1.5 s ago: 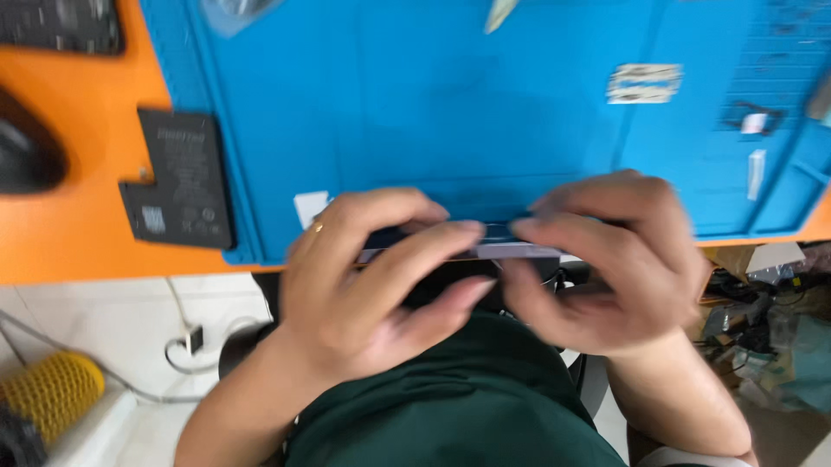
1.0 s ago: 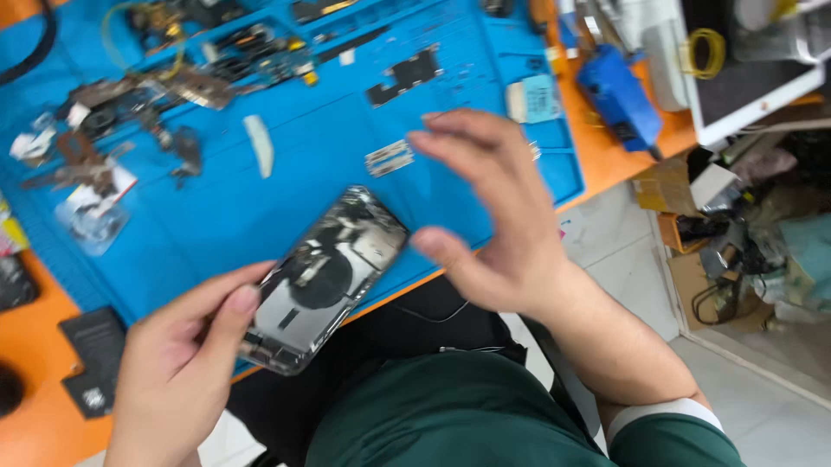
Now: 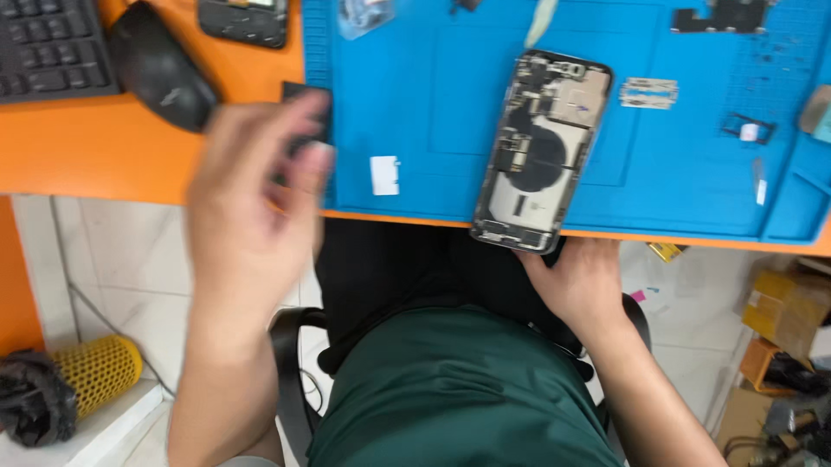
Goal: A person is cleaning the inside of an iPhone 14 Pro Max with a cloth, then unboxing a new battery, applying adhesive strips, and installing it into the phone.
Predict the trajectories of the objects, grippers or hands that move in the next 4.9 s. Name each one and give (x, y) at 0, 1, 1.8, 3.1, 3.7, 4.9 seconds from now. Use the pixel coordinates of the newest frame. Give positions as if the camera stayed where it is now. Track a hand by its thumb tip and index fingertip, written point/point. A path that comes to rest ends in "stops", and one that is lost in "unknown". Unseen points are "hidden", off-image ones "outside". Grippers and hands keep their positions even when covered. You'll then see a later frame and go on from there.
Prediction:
black L-shaped battery: (306, 130) (313, 147) (486, 308) (389, 250) (156, 278) (58, 321)
pink adhesive backing film: hidden (307, 146) (489, 314) (432, 342) (394, 270) (269, 187)
left hand: (324, 156)/(326, 113) (238, 195)/(311, 210) (475, 367)/(518, 288) (339, 295)/(430, 232) (128, 328)/(188, 248) (43, 375)/(85, 286)
right hand: (520, 246)/(560, 194) (489, 320)/(476, 278) (509, 281)/(533, 267) (487, 389)/(487, 397) (417, 256)/(424, 279) (289, 239)/(254, 204)

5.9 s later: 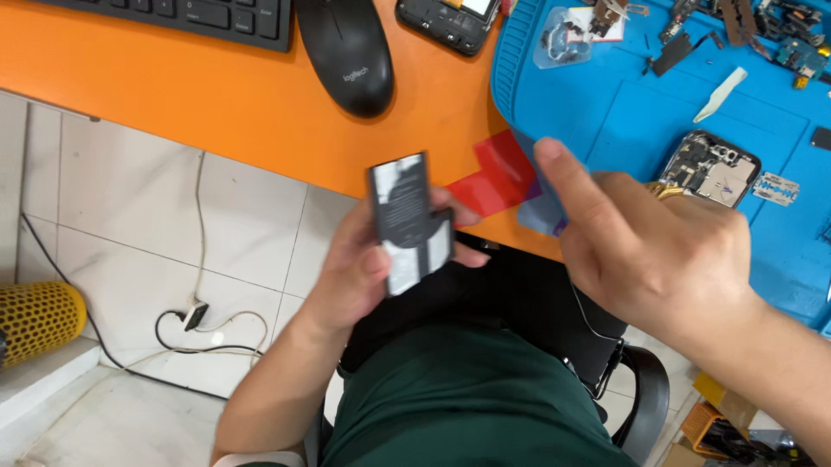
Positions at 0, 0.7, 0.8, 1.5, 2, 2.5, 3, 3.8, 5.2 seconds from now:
black L-shaped battery: (409, 224) (515, 287) (611, 305) (725, 268) (682, 250) (677, 244) (685, 247) (676, 240) (681, 241)
left hand: (387, 262)/(444, 204) (535, 330)/(521, 213) (604, 333)/(620, 266) (647, 289)/(642, 233) (638, 295)/(631, 244) (631, 302)/(650, 245) (628, 301)/(652, 246) (629, 305)/(648, 248) (662, 272)/(668, 229)
right hand: (583, 213)/(552, 160) (687, 385)/(633, 302) (732, 380)/(695, 311) (785, 272)/(776, 233) (729, 249)/(716, 202) (723, 236)/(729, 208) (730, 235)/(738, 213) (714, 232)/(727, 202) (722, 236)/(730, 211)

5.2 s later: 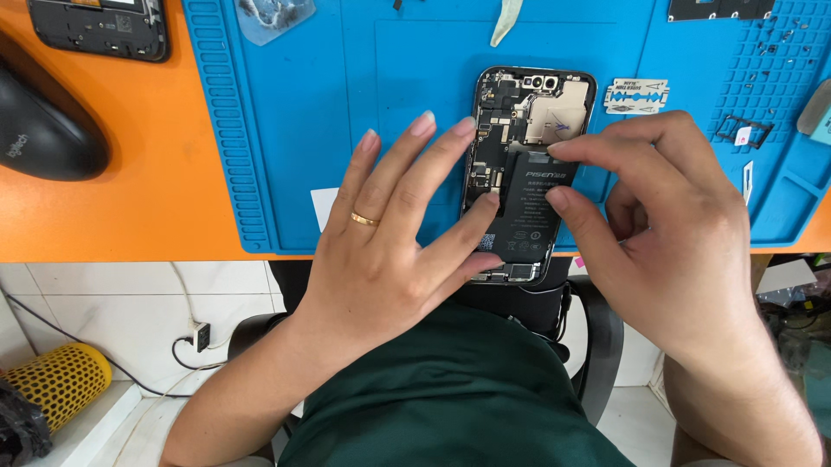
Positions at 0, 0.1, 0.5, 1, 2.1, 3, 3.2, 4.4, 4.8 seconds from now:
left hand: (508, 251)/(492, 206) (508, 246)/(491, 204) (503, 242)/(492, 203) (502, 244)/(485, 205) (513, 294)/(480, 176) (512, 294)/(470, 178) (509, 293)/(469, 179) (517, 303)/(475, 185) (523, 300)/(477, 185)
right hand: (565, 192)/(563, 162) (564, 190)/(561, 158) (555, 191)/(558, 156) (569, 180)/(561, 164) (572, 160)/(555, 157) (509, 213)/(509, 212) (504, 211)/(504, 212) (492, 240)/(489, 225) (516, 220)/(507, 205)

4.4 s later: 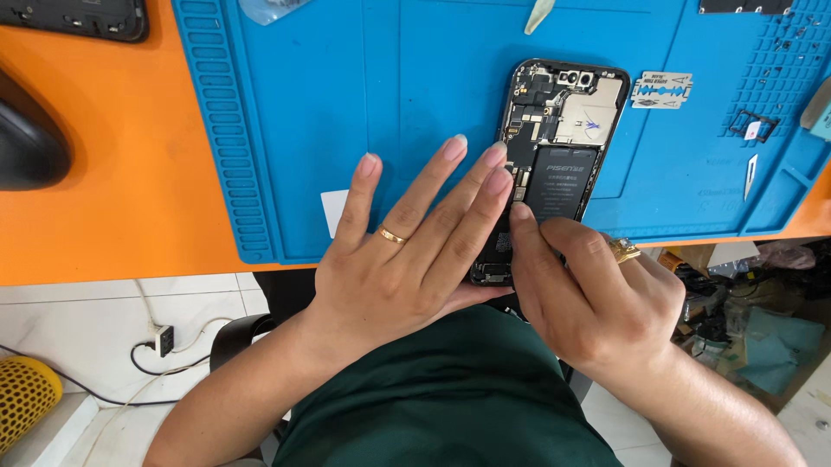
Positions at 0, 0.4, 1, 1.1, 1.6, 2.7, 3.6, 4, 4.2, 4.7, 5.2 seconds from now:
left hand: (541, 300)/(509, 181) (544, 296)/(512, 181) (545, 292)/(511, 177) (545, 293)/(513, 178) (544, 290)/(513, 179) (548, 298)/(509, 187) (539, 299)/(504, 199) (538, 296)/(500, 198) (541, 300)/(502, 191) (546, 309)/(514, 209) (541, 289)/(527, 215)
right hand: (518, 238)/(514, 222) (544, 217)/(537, 202) (541, 209)/(535, 208) (539, 209)/(533, 209) (564, 204)/(558, 205) (537, 216)/(535, 195) (596, 281)/(580, 229) (579, 282)/(565, 233) (576, 280)/(563, 233) (568, 275)/(560, 233) (576, 275)/(559, 233)

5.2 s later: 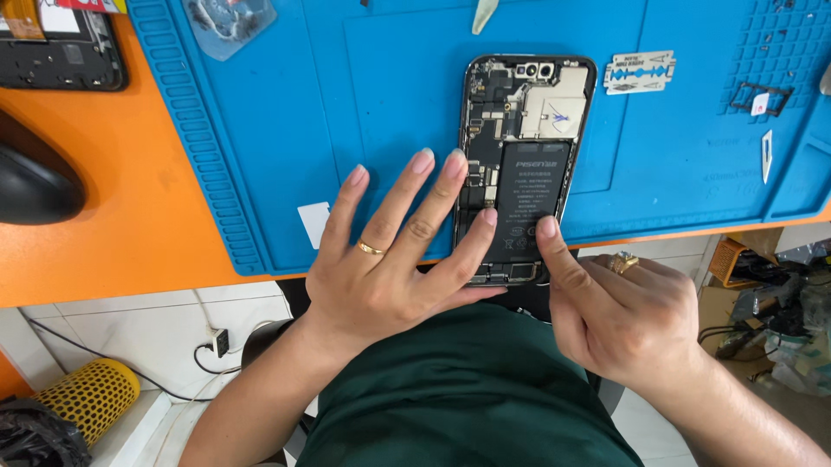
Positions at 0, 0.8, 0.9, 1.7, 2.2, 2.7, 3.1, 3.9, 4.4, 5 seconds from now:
left hand: (522, 289)/(493, 216) (517, 301)/(489, 202) (516, 302)/(490, 204) (515, 306)/(460, 199) (519, 301)/(461, 198) (515, 300)/(460, 198) (519, 303)/(459, 197) (519, 301)/(461, 198) (525, 303)/(458, 198) (503, 310)/(450, 204)
right hand: (571, 272)/(546, 230) (563, 274)/(543, 235) (564, 275)/(543, 237) (509, 224)/(500, 211) (491, 237)/(497, 214) (480, 236)/(496, 220) (497, 239)/(504, 209) (504, 239)/(490, 223) (501, 210)/(501, 209) (529, 170)/(493, 197)

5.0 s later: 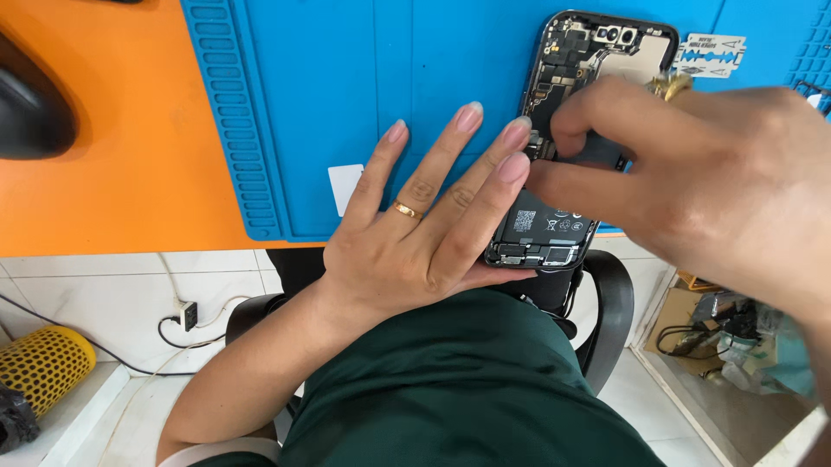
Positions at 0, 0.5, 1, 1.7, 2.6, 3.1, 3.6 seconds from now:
left hand: (554, 293)/(523, 172) (552, 292)/(519, 168) (551, 293)/(519, 168) (564, 284)/(522, 156) (574, 288)/(529, 161) (570, 287)/(531, 161) (570, 281)/(532, 160)
right hand: (591, 146)/(548, 173) (582, 152)/(533, 159) (581, 172)/(562, 169) (582, 157)/(550, 181) (574, 210)/(557, 194) (570, 203)/(549, 195) (553, 205)/(545, 196)

